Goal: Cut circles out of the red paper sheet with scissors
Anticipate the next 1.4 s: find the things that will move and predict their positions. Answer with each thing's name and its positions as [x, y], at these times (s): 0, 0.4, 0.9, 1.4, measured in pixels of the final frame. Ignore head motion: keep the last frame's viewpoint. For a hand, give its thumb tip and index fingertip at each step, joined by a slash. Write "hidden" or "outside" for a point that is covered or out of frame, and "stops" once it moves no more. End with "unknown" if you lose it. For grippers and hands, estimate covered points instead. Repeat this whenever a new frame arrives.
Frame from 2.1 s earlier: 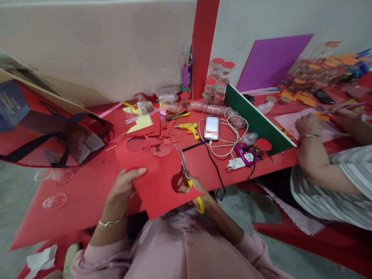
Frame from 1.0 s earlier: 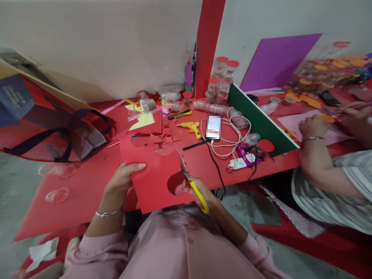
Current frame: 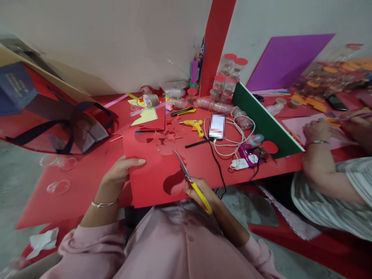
right hand: [187, 192]/[189, 194] [183, 191]/[182, 190] [185, 191]/[184, 191] [186, 193]/[186, 195]

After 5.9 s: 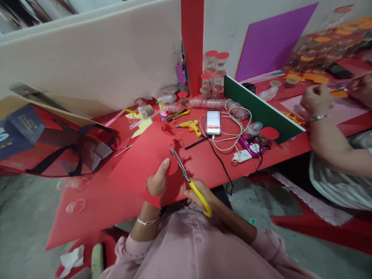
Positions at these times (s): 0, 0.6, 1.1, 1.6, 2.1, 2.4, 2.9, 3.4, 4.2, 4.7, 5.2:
red paper sheet with circular cutouts: [148, 161] [147, 162] [149, 164] [150, 164] [148, 164] [148, 163] [149, 163] [149, 164] [151, 164] [156, 166] [157, 167]
left hand: [166, 158]/[165, 157] [165, 159]/[165, 158] [169, 160]/[169, 160] [168, 160]/[168, 162] [169, 161]/[168, 164] [167, 160]/[168, 165] [167, 160]/[168, 164] [169, 161]/[169, 162] [168, 164]/[167, 164] [170, 163]/[169, 168] unknown

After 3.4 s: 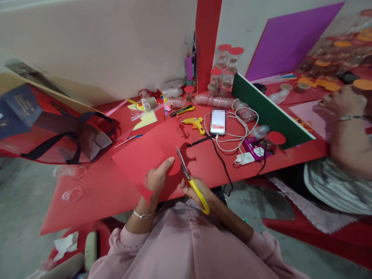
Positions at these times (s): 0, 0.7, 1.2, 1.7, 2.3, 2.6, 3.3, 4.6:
red paper sheet with circular cutouts: [151, 159] [152, 159] [158, 161] [159, 162] [160, 164] [158, 164] [152, 164] [152, 163]
right hand: [184, 189]/[183, 190] [185, 189]/[187, 191] [185, 193]/[189, 194] [187, 196]/[188, 198] [184, 194]/[185, 195] [184, 195]/[184, 194] [182, 195]/[178, 191] [180, 193]/[181, 193]

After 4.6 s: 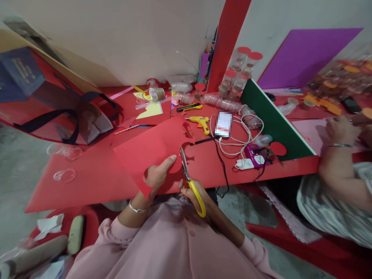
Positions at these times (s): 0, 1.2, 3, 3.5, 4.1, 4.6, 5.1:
yellow-handled scissors: [190, 183] [190, 184] [190, 185] [191, 186] [187, 178] [183, 176] [182, 177]
red paper sheet with circular cutouts: [155, 155] [156, 156] [161, 156] [161, 156] [171, 147] [167, 146] [167, 147]
left hand: [174, 156]/[171, 165] [174, 157]/[172, 161] [172, 162]/[161, 172] [173, 162]/[156, 173] [172, 154]/[170, 154] [172, 150]/[166, 159] [170, 150]/[166, 156]
right hand: [179, 189]/[179, 189] [182, 192]/[184, 193] [186, 197]/[187, 197] [187, 196]/[188, 197] [179, 183]/[181, 185] [175, 184]/[175, 184] [175, 185]/[174, 185]

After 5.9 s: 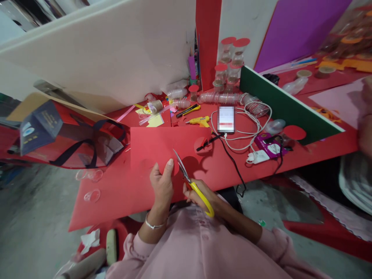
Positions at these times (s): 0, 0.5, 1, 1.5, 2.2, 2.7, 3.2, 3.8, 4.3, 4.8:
yellow-handled scissors: [191, 184] [192, 184] [191, 185] [191, 187] [188, 201] [180, 223] [176, 229] [175, 229] [172, 230] [180, 218]
red paper sheet with circular cutouts: [169, 158] [169, 158] [168, 159] [169, 161] [165, 171] [152, 191] [147, 197] [146, 197] [142, 199] [153, 186]
left hand: [171, 160]/[167, 171] [170, 160]/[168, 166] [169, 162]/[167, 167] [168, 165]/[167, 165] [165, 182]/[163, 177] [156, 206]/[160, 201] [149, 209]/[154, 204] [149, 209]/[152, 211] [146, 211]/[150, 213] [158, 197]/[160, 200]
right hand: [184, 192]/[186, 195] [185, 195]/[187, 196] [186, 196]/[186, 198] [187, 200]/[186, 201] [183, 215]/[183, 216] [169, 230]/[172, 234] [164, 241]/[168, 244] [163, 242]/[167, 244] [160, 244]/[166, 244] [167, 228]/[171, 230]

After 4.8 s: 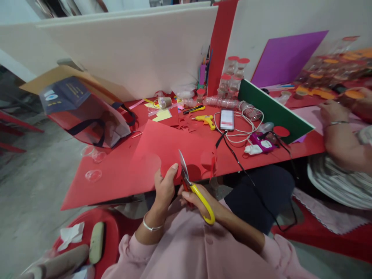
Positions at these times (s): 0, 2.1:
yellow-handled scissors: [192, 186] [199, 146]
red paper sheet with circular cutouts: [171, 154] [189, 134]
left hand: [175, 163]/[174, 168] [190, 129]/[185, 138]
right hand: [181, 192]/[181, 198] [193, 145]/[194, 156]

